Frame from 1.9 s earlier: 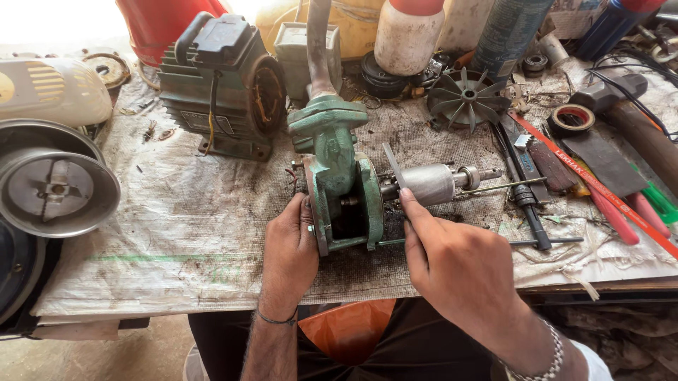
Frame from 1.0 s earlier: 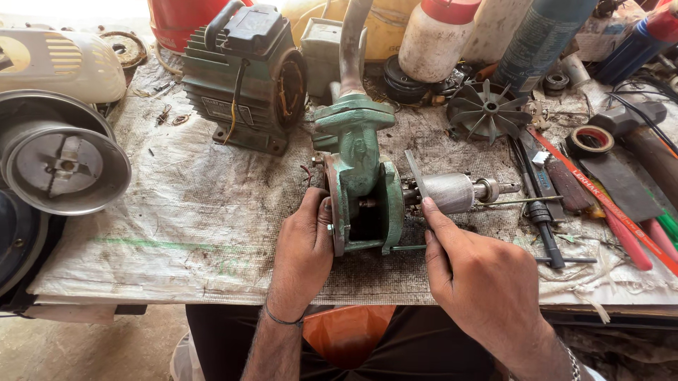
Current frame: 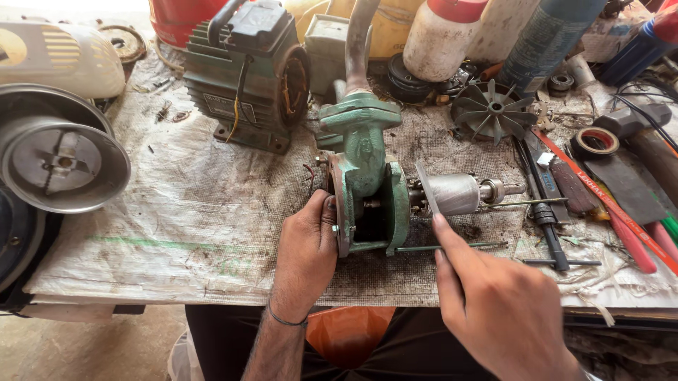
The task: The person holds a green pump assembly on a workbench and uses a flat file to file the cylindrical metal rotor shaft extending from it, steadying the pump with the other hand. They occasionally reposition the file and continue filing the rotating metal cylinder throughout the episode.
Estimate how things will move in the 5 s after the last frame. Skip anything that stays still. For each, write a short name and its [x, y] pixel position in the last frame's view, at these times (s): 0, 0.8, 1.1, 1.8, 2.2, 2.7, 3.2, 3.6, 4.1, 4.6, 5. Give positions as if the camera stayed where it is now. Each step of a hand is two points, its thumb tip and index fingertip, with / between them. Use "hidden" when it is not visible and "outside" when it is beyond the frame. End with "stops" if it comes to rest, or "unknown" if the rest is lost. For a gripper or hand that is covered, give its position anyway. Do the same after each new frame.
flat metal file: [428, 192] [432, 186] [428, 179] [426, 180] [426, 180] [430, 190] [425, 177] [429, 184] [425, 184] [426, 190] [420, 185]
right hand: [431, 251]/[432, 210] [448, 251]/[444, 214] [439, 243]/[435, 203] [439, 245]/[436, 207] [437, 243]/[434, 205] [434, 249]/[435, 210] [431, 238]/[430, 201] [437, 249]/[433, 211] [436, 248]/[433, 210] [437, 254]/[435, 217] [430, 254]/[426, 214]

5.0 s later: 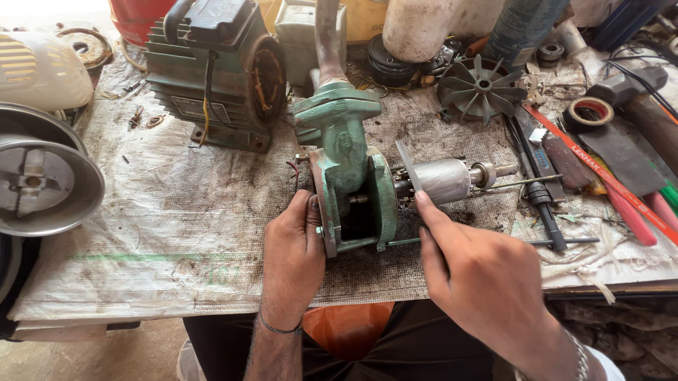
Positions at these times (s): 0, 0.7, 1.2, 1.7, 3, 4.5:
flat metal file: [411, 171] [410, 176] [409, 184] [414, 196] [409, 189] [425, 177]
right hand: [427, 241]/[419, 201] [424, 250]/[419, 208] [427, 257]/[420, 214] [427, 265]/[420, 221] [426, 265]/[417, 221] [437, 237]/[434, 203]

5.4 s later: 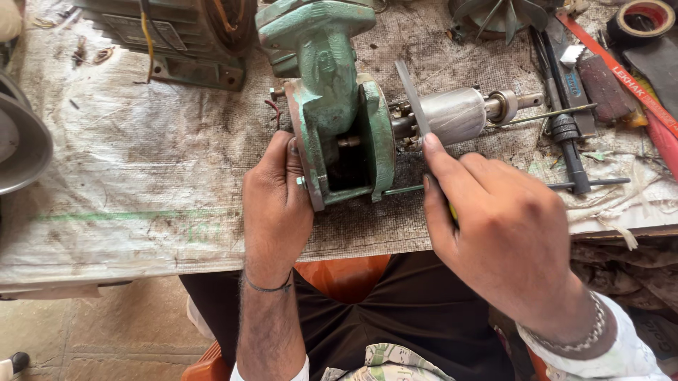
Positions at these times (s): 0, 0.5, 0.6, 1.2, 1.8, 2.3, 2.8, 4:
flat metal file: [415, 106] [426, 133] [411, 114] [421, 138] [413, 111] [414, 110] [415, 110] [433, 117]
left hand: [297, 140]/[313, 159] [298, 142]/[310, 159] [297, 140]/[311, 158] [293, 142]/[307, 154] [296, 140]/[311, 154] [294, 134]/[313, 148] [294, 135]/[312, 148] [299, 140]/[316, 140]
right hand: [433, 186]/[430, 146] [436, 205]/[429, 166] [426, 195]/[422, 157] [430, 210]/[426, 173] [427, 187]/[419, 151] [426, 186]/[421, 151] [433, 185]/[426, 149] [450, 190]/[445, 148]

